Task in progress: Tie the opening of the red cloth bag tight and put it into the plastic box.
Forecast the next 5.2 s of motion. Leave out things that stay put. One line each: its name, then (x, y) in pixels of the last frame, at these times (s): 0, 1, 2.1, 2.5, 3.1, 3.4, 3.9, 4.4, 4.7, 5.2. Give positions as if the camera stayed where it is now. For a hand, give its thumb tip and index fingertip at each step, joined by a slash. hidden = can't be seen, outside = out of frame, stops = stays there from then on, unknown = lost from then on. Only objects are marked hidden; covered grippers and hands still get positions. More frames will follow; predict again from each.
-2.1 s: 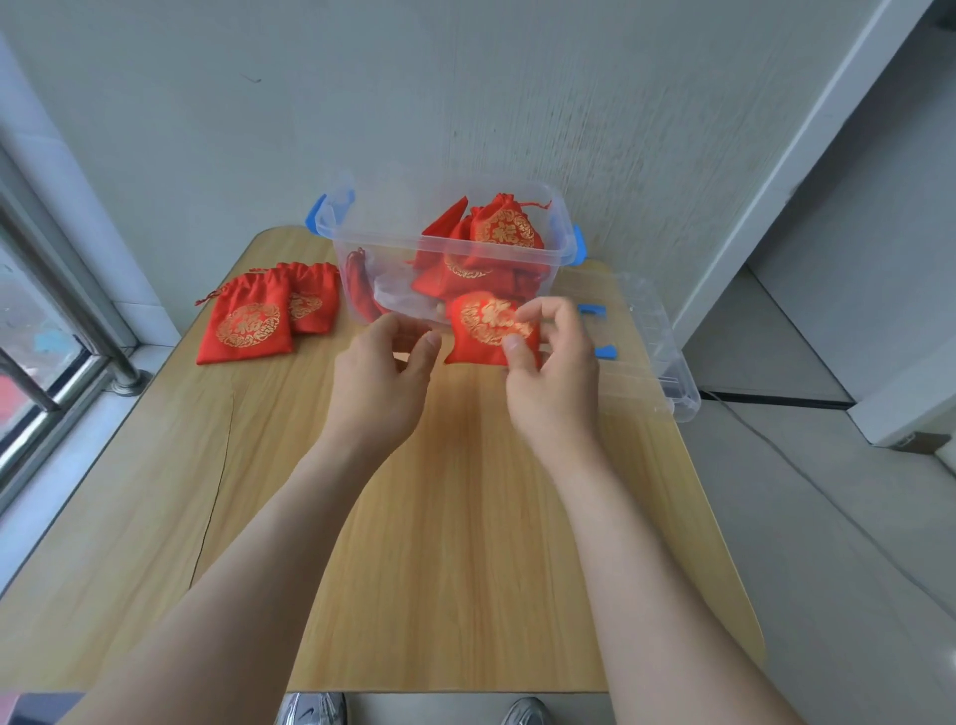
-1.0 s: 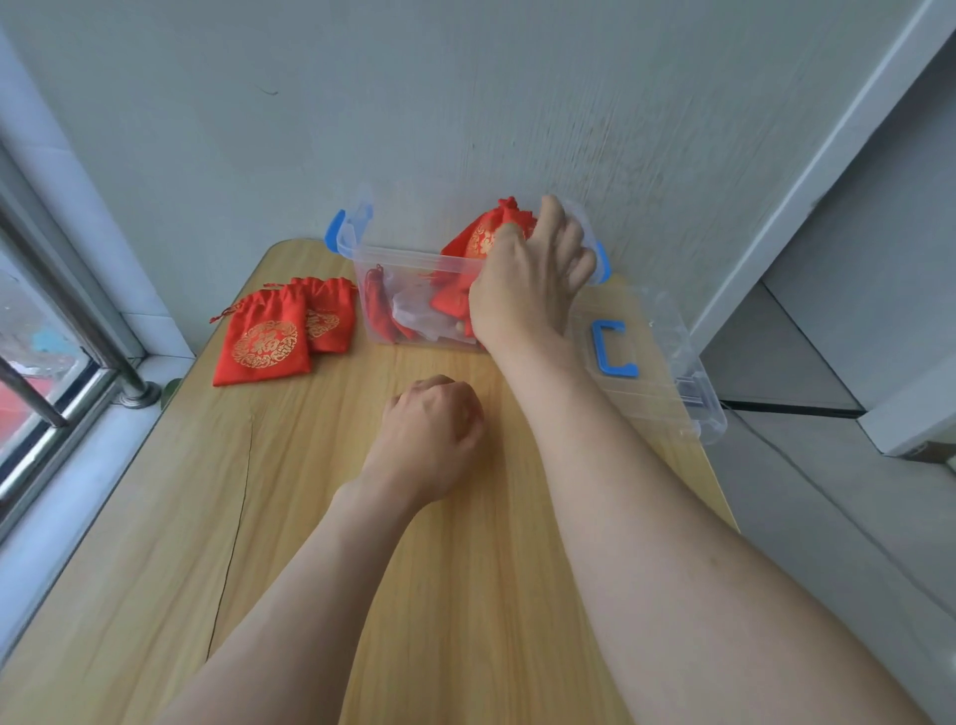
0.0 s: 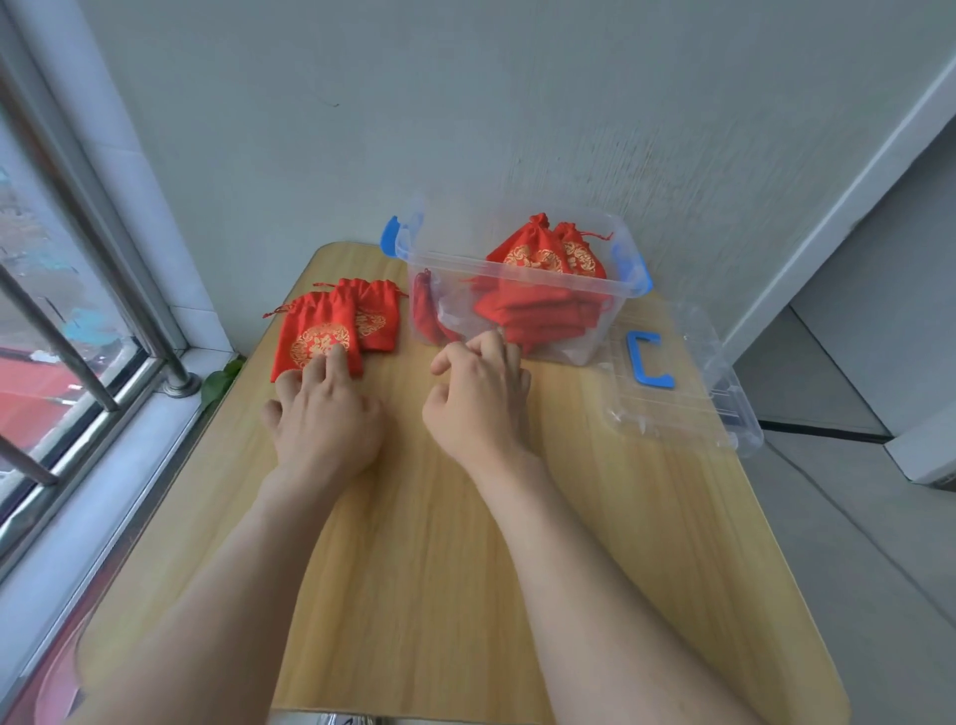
red drawstring bag with gold emblem: (317, 336) (516, 447) (555, 408) (553, 412) (546, 398) (546, 394) (547, 389) (548, 403) (548, 403) (537, 451)
left hand: (359, 395)/(337, 353) (492, 441)/(500, 433) (539, 340)/(554, 362) (531, 343)/(543, 358) (508, 334)/(521, 354) (503, 325)/(520, 345) (497, 334)/(517, 335) (464, 354)/(484, 349) (439, 372)/(464, 368) (494, 405)/(517, 412)
right hand: (446, 392)/(434, 371) (535, 465)/(523, 431) (602, 366)/(585, 371) (600, 360)/(589, 365) (610, 355)/(599, 360) (619, 351)/(594, 367) (638, 369)/(622, 369) (657, 411)/(639, 398) (658, 449)/(651, 420) (606, 446)/(586, 444)

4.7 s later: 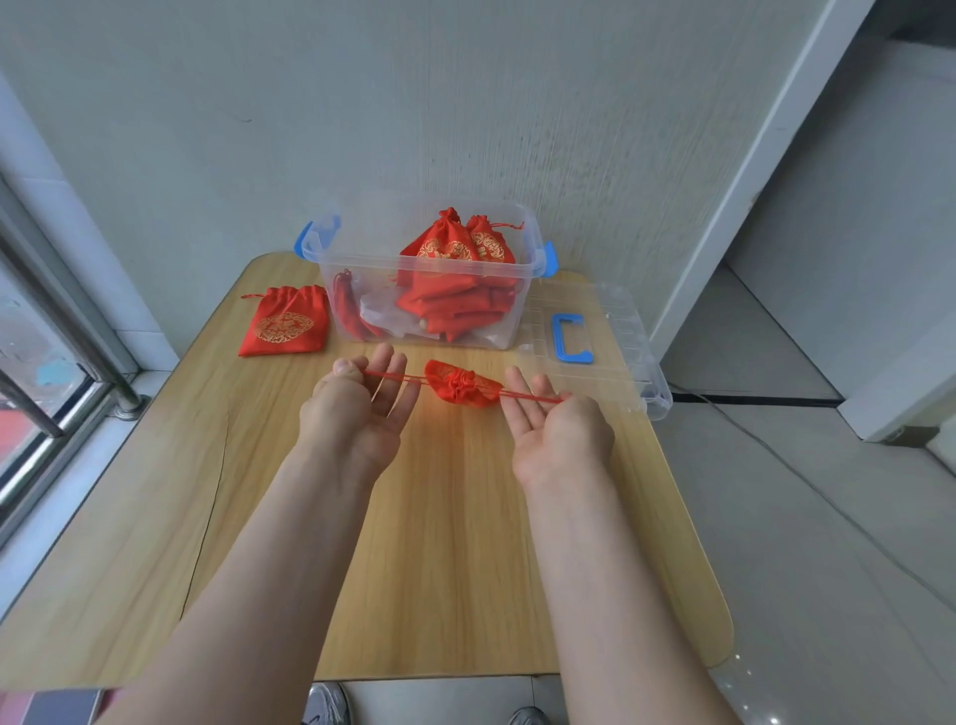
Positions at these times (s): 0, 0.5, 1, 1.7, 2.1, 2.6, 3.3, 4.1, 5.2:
red drawstring bag with gold emblem: (462, 384) (452, 430) (441, 457) (447, 475) (448, 487) (436, 488) (443, 478) (459, 471) (461, 460)
left hand: (351, 362)/(373, 356) (399, 387)/(422, 392) (443, 424)/(470, 426) (433, 456)/(433, 472) (441, 475)/(443, 497) (441, 458)/(434, 484) (404, 481)/(409, 479) (373, 452)/(383, 469) (438, 518)/(437, 506)
right hand: (558, 415)/(556, 390) (514, 419)/(495, 418) (449, 442)/(430, 447) (466, 435)/(464, 448) (457, 449)/(448, 445) (435, 486)/(435, 450) (478, 460)/(474, 484) (510, 494)/(507, 518) (476, 501)/(460, 479)

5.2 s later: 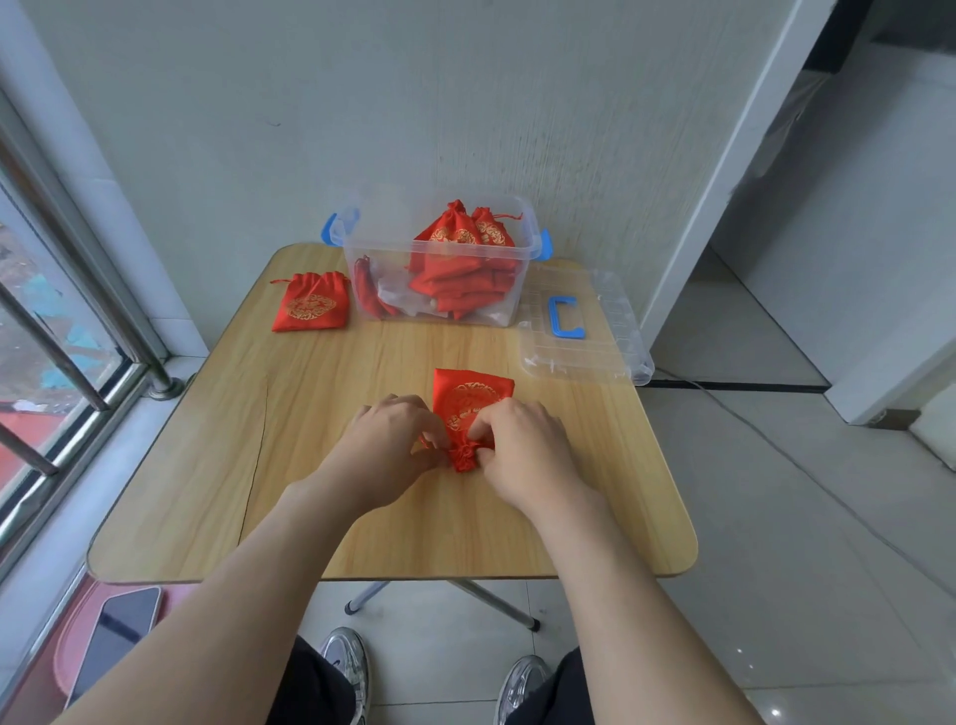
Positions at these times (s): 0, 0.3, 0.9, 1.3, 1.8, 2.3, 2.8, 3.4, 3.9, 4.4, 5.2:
red drawstring bag with gold emblem: (469, 411) (454, 412) (466, 407) (463, 416) (455, 418) (464, 429) (445, 419) (445, 420) (438, 411) (436, 407) (469, 400)
left hand: (450, 459)/(449, 450) (433, 443)/(438, 453) (442, 425)/(410, 453) (442, 399)/(423, 440) (448, 397)/(450, 431) (456, 419)/(450, 434) (452, 442)/(446, 453) (450, 455)/(445, 467) (448, 438)/(443, 454) (447, 440)/(447, 448) (441, 430)/(435, 391)
right hand: (482, 444)/(469, 427) (477, 436)/(456, 429) (468, 424)/(465, 433) (467, 438)/(447, 436) (460, 414)/(451, 434) (469, 411)/(464, 430) (487, 426)/(472, 426) (469, 405)/(461, 401) (450, 445)/(446, 422) (449, 439)/(441, 424) (458, 429)/(455, 429)

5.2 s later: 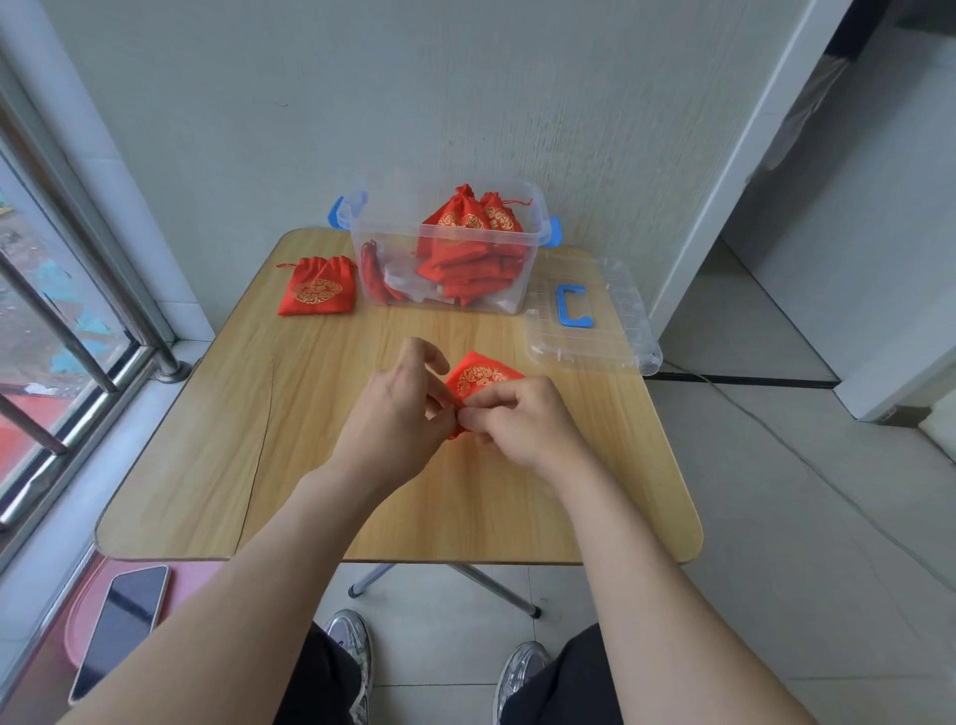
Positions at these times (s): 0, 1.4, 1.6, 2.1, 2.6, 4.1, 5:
red drawstring bag with gold emblem: (475, 386) (461, 404) (461, 417) (452, 402) (448, 410) (484, 193) (501, 216)
left hand: (447, 416)/(441, 376) (412, 360)/(425, 382) (462, 376)/(453, 407) (434, 377)/(420, 402) (425, 385)/(415, 404) (432, 356)/(434, 347) (344, 342)/(350, 333)
right hand: (464, 415)/(460, 415) (465, 415)/(468, 411) (455, 422)/(455, 420) (454, 424)/(453, 430) (444, 433)/(468, 437) (512, 214)/(496, 182) (394, 253)/(383, 257)

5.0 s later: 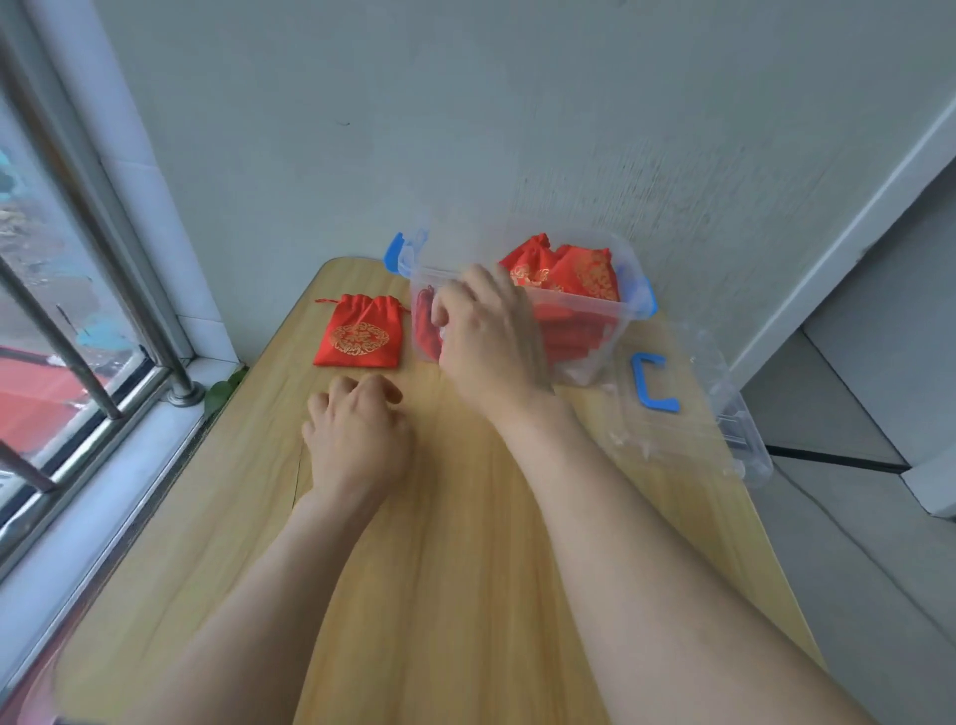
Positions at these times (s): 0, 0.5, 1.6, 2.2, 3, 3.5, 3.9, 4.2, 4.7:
red drawstring bag with gold emblem: (361, 333) (360, 344) (489, 454) (530, 389) (542, 406) (538, 429) (527, 479) (531, 479) (550, 473)
left hand: (388, 413)/(393, 398) (327, 392)/(316, 372) (461, 429)/(483, 424) (494, 338)/(507, 361) (450, 349)/(481, 361) (430, 365)/(464, 373) (503, 381)/(524, 402) (536, 380)/(556, 398) (559, 408)/(567, 433)
right hand: (463, 317)/(448, 319) (370, 392)/(362, 358) (481, 476)/(505, 411) (604, 364)/(595, 348) (640, 407)/(653, 385) (642, 438)/(653, 398) (569, 441)/(552, 417) (540, 432)/(539, 436) (556, 412)/(557, 431)

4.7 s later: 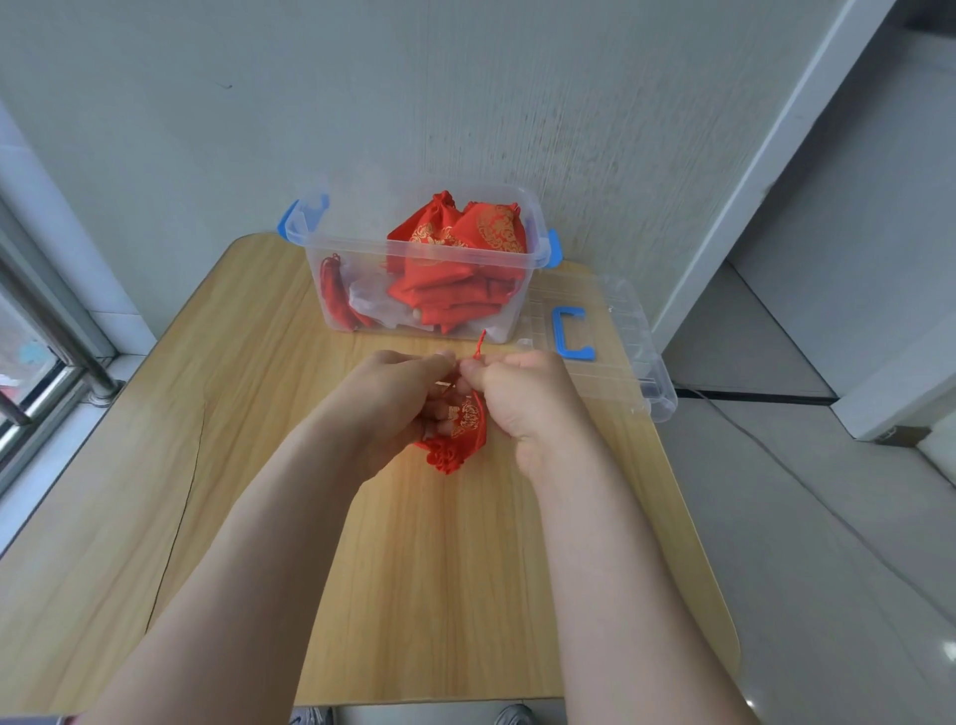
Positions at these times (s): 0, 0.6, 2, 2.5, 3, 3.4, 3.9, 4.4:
red drawstring bag with gold emblem: (456, 426) (456, 444) (451, 403) (468, 416) (454, 405) (452, 407) (451, 404) (457, 409)
left hand: (458, 361)/(470, 385) (463, 408)/(462, 420) (427, 398)/(434, 388) (459, 375)/(452, 403) (379, 430)/(384, 445) (408, 427)/(413, 410) (442, 446)/(437, 449) (442, 420)/(429, 442)
right hand: (457, 366)/(456, 384) (468, 356)/(481, 343) (467, 378)/(465, 392) (472, 382)/(474, 387) (545, 438)/(538, 413) (503, 439)/(496, 443) (464, 418)/(483, 439) (481, 434)/(493, 440)

